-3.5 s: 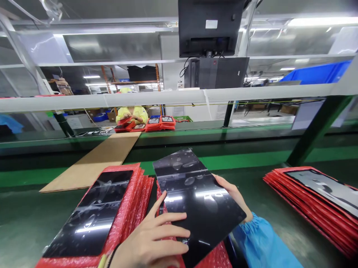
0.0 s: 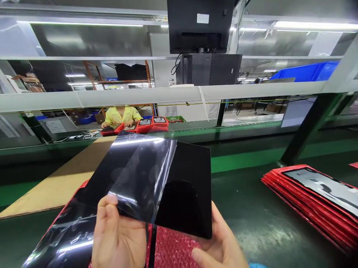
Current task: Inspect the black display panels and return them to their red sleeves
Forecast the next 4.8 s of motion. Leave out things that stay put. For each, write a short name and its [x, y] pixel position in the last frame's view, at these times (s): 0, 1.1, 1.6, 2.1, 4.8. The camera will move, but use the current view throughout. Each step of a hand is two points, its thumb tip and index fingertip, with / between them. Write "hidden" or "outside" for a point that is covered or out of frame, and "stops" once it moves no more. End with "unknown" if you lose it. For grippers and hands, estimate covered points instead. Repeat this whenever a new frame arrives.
black display panel: [159, 182] [160, 203] [161, 210] [167, 204] [212, 214]
clear protective film: [143, 177] [146, 180] [157, 201] [173, 234] [222, 217]
left hand: [112, 199]/[114, 196] [117, 186]/[117, 189] unknown
right hand: [194, 250]/[195, 196] [199, 263]/[200, 254] [217, 254]/[223, 264] [193, 223]/[198, 233] [243, 182]/[240, 194]

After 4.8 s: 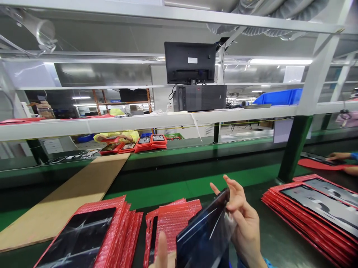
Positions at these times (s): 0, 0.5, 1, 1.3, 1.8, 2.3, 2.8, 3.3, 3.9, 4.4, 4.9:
black display panel: [206, 237] [205, 236] [199, 238] [198, 240] [196, 246] [194, 248] [196, 252] [199, 257] outside outside outside
clear protective film: [215, 240] [215, 240] [208, 242] [212, 246] [228, 253] [234, 254] [240, 255] [202, 257] outside outside outside
right hand: [232, 202]/[230, 214] [229, 200]/[227, 212] [214, 197]/[219, 207] [215, 198]/[221, 207] [223, 195]/[224, 199] unknown

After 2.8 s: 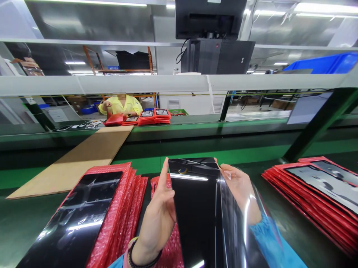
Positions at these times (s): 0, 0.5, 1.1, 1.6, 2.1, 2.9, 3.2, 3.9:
black display panel: [201, 214] [204, 218] [183, 227] [180, 222] [179, 221] [182, 221] [182, 225] [178, 227]
red bubble-wrap sleeve: [173, 246] [173, 246] [173, 246] [173, 246] [173, 246] [173, 246] [194, 237] outside
clear protective film: [243, 220] [207, 218] [183, 227] [180, 222] [179, 221] [182, 223] [182, 227] [178, 227]
left hand: [175, 189]/[165, 163] [174, 182]/[167, 163] [168, 185]/[167, 180] [164, 186]/[165, 183] [163, 189]/[160, 181] [167, 194]/[160, 181] [161, 223]/[155, 205] [166, 196]/[166, 192]
right hand: [225, 171]/[235, 175] [210, 171]/[210, 155] [205, 188]/[203, 186] [203, 195]/[199, 191] [214, 189]/[207, 183] [220, 189]/[217, 188] [210, 226]/[211, 227] [200, 226]/[204, 227]

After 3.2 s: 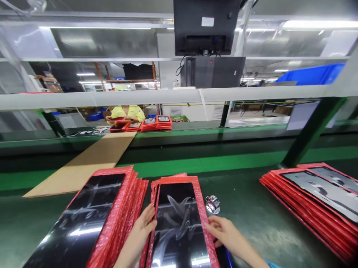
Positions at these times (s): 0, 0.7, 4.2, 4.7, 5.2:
black display panel: [178, 226] [173, 225] [106, 154] [105, 153] [108, 146]
red bubble-wrap sleeve: [181, 225] [170, 235] [102, 154] [101, 153] [104, 146]
stack of panels in red sleeves: [95, 220] [95, 220] [103, 162] [103, 161] [105, 154]
clear protective film: [178, 227] [173, 225] [106, 154] [105, 153] [108, 146]
left hand: [158, 221]/[154, 206] [163, 196]/[163, 193] [81, 161]/[85, 166] [81, 160]/[85, 164] [83, 156]/[89, 158]
right hand: [204, 226]/[206, 229] [193, 224]/[197, 227] [118, 143]/[118, 145] [115, 159]/[115, 161] [125, 144]/[124, 146]

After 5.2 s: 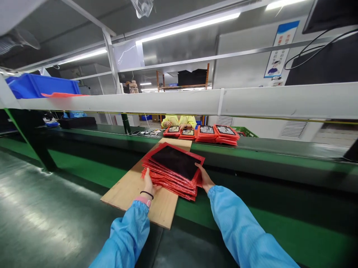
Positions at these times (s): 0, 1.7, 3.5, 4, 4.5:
black display panel: [176, 161] [182, 162] [178, 165] [177, 151] [177, 152]
red bubble-wrap sleeve: [175, 162] [181, 163] [176, 166] [176, 152] [176, 154]
stack of panels in red sleeves: [173, 172] [179, 174] [174, 175] [174, 158] [174, 159]
clear protective film: [176, 161] [182, 162] [178, 165] [177, 151] [177, 152]
left hand: [151, 168]/[155, 170] [166, 175]/[170, 176] [162, 173]/[166, 174] [165, 157]/[168, 160] [150, 169]/[150, 172]

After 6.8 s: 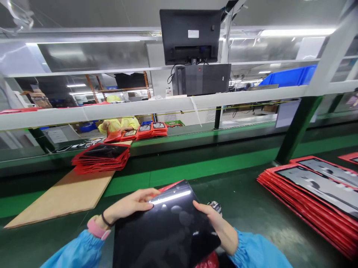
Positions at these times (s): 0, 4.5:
black display panel: [165, 229] [166, 213]
right hand: [192, 197]/[185, 216] [201, 220]/[198, 225]

